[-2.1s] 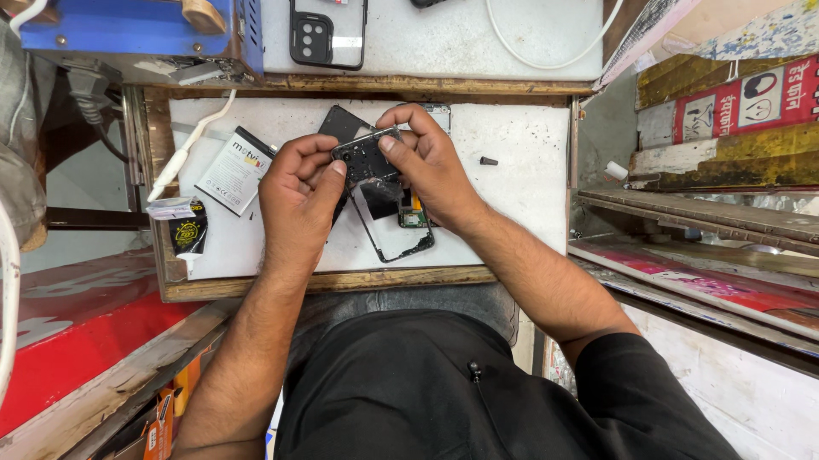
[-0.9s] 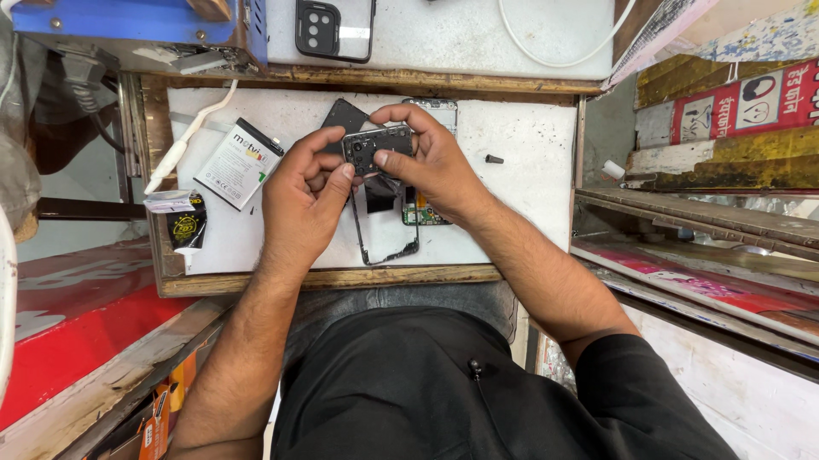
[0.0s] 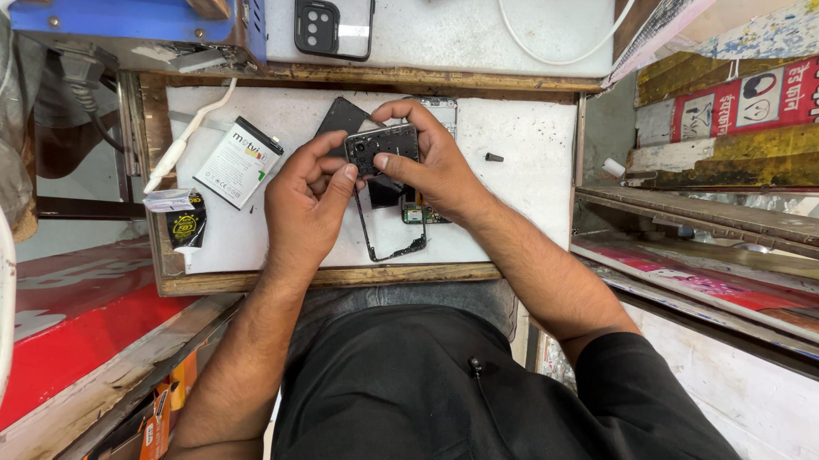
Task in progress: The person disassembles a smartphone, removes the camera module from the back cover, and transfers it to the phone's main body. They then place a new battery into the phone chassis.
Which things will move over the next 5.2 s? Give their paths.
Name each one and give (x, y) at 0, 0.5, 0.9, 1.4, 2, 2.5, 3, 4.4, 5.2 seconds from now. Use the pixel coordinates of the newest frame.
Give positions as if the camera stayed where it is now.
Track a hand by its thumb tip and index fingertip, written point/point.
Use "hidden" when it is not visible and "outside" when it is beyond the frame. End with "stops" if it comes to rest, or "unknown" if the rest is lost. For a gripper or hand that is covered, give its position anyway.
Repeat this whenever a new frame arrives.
left hand: (353, 168)/(346, 134) (355, 172)/(346, 133) (352, 166)/(355, 156) (357, 168)/(356, 164) (347, 160)/(348, 159) (349, 163)/(353, 146) (361, 171)/(356, 146) (362, 157)/(370, 155) (359, 160)/(365, 154)
right hand: (379, 161)/(378, 122) (381, 158)/(378, 124) (380, 164)/(377, 125) (381, 164)/(380, 118) (382, 152)/(372, 111) (386, 149)/(379, 131) (387, 154)/(381, 149) (384, 152)/(378, 128) (381, 162)/(380, 120)

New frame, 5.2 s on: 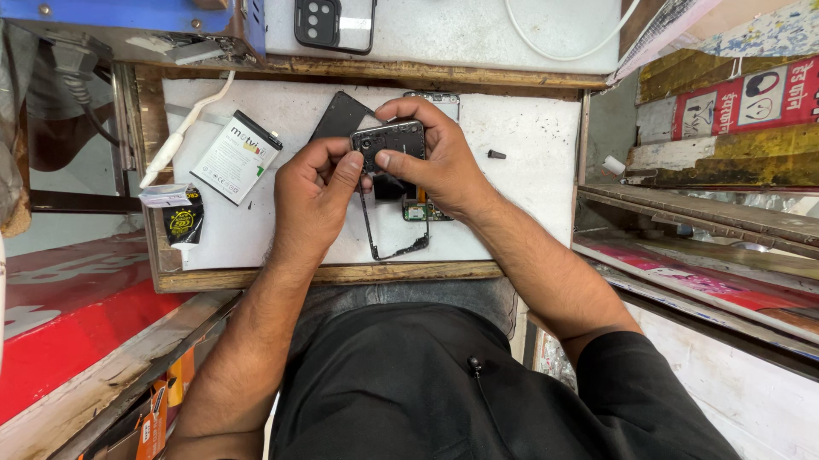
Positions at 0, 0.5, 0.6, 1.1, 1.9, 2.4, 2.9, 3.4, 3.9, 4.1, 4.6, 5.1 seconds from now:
left hand: (358, 157)/(364, 151) (359, 157)/(363, 153) (359, 156)/(363, 152) (359, 155)/(365, 149) (362, 154)/(365, 147) (366, 161)/(365, 155) (367, 163)/(366, 159) (356, 160)/(360, 143) (352, 156)/(359, 144) (351, 155)/(360, 145) (352, 157)/(359, 145) (357, 153)/(360, 134)
right hand: (380, 160)/(380, 117) (381, 160)/(383, 115) (380, 159)/(381, 118) (381, 158)/(384, 113) (384, 160)/(387, 113) (383, 168)/(386, 111) (383, 170)/(388, 126) (385, 150)/(381, 107) (386, 145)/(378, 112) stops

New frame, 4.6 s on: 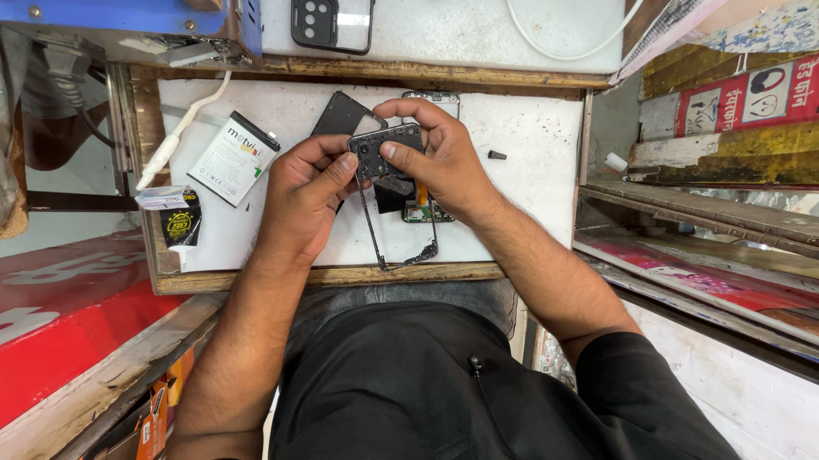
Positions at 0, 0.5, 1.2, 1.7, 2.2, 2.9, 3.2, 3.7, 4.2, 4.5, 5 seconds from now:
black plastic phone midframe: (394, 192) (388, 186) (381, 142) (378, 145) (254, 160) (237, 171) stops
left hand: (351, 158)/(358, 145) (356, 154)/(360, 135) (414, 162)/(376, 98) (403, 175)/(368, 97) (287, 181)/(230, 131) (364, 157)/(360, 143) (364, 155)/(361, 142) (358, 153)/(353, 144) (340, 160)/(334, 153) (340, 164)/(337, 153) (363, 162)/(360, 146)
right hand: (385, 148)/(379, 114) (389, 145)/(381, 119) (418, 121)/(423, 75) (451, 88)/(402, 80) (412, 127)/(402, 78) (383, 149)/(383, 100) (381, 150)/(381, 102) (374, 151)/(374, 108) (379, 138)/(378, 95) stops

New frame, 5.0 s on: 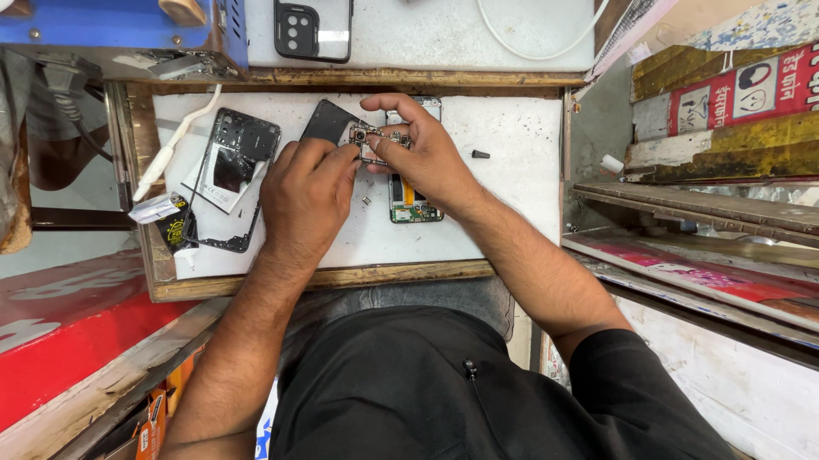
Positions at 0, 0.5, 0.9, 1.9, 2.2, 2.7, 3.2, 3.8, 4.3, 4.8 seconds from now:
left hand: (355, 166)/(351, 150) (352, 172)/(357, 161) (355, 176)/(354, 166) (335, 148)/(333, 144) (338, 152)/(334, 142) (337, 151)/(340, 144) (351, 146)/(342, 134) (348, 150)/(351, 142) (347, 148)/(346, 141) (303, 145)/(302, 132)
right hand: (372, 140)/(364, 104) (369, 148)/(360, 110) (366, 151)/(357, 116) (368, 144)/(360, 112) (366, 145)/(359, 119) (365, 147)/(359, 116) (364, 148)/(362, 111) (368, 151)/(365, 110) (368, 158)/(363, 114) (377, 138)/(377, 91)

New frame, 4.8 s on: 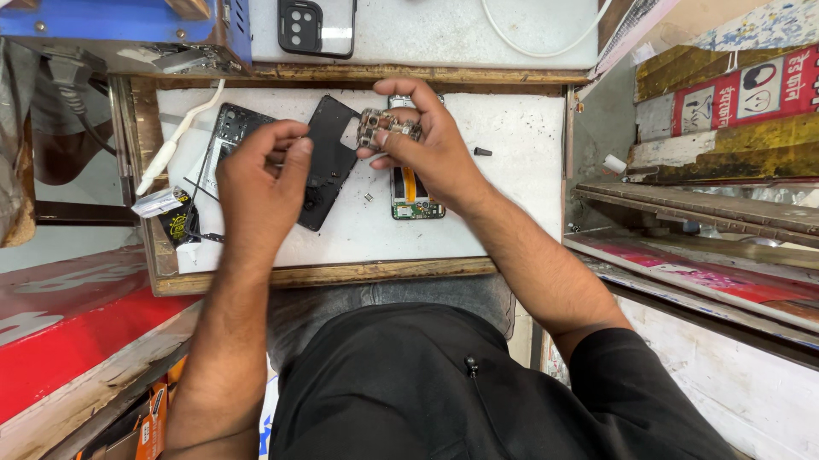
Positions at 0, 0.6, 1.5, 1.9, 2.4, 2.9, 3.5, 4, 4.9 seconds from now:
left hand: (306, 142)/(305, 129) (331, 174)/(335, 164) (346, 146)/(346, 134) (363, 143)/(357, 131) (368, 145)/(359, 137) (368, 146)/(362, 134) (369, 148)/(360, 129) (372, 149)/(364, 135) (360, 143)/(355, 135)
right hand: (380, 135)/(380, 89) (389, 124)/(383, 81) (379, 130)/(375, 93) (375, 136)/(367, 101) (377, 135)/(371, 103) (378, 137)/(372, 104) (382, 142)/(379, 125) (383, 148)/(382, 131) (367, 150)/(370, 136)

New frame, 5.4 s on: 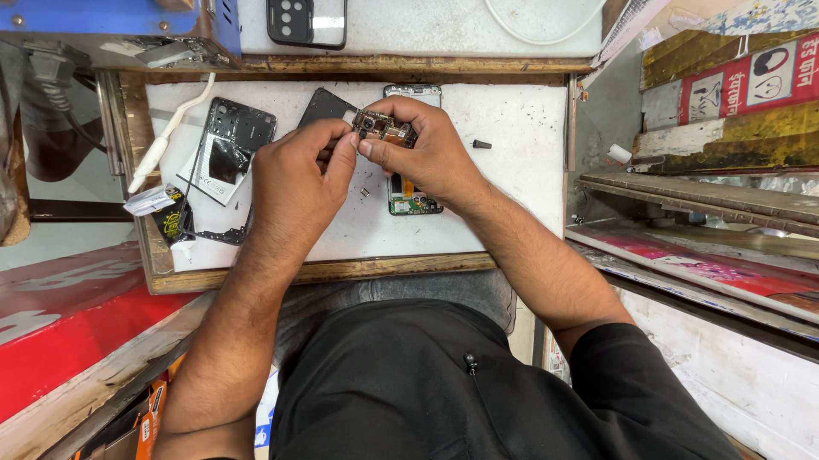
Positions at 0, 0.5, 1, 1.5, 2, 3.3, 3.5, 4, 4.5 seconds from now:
right hand: (362, 147)/(361, 129) (364, 148)/(359, 133) (369, 151)/(368, 140) (363, 146)/(358, 131) (363, 143)/(356, 128) (367, 140)/(361, 103) (366, 145)/(356, 103) (367, 150)/(355, 98) (375, 144)/(362, 89)

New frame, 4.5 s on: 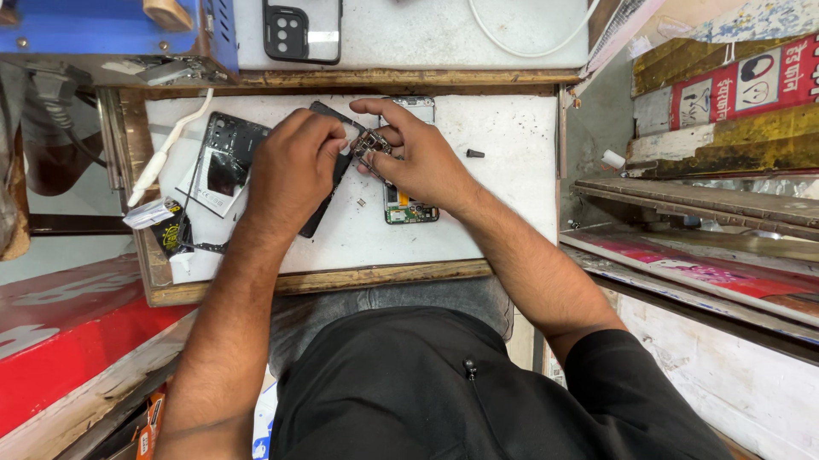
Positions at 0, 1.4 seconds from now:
left hand: (342, 139)/(338, 133) (330, 154)/(336, 142)
right hand: (370, 156)/(357, 102) (369, 139)/(360, 114)

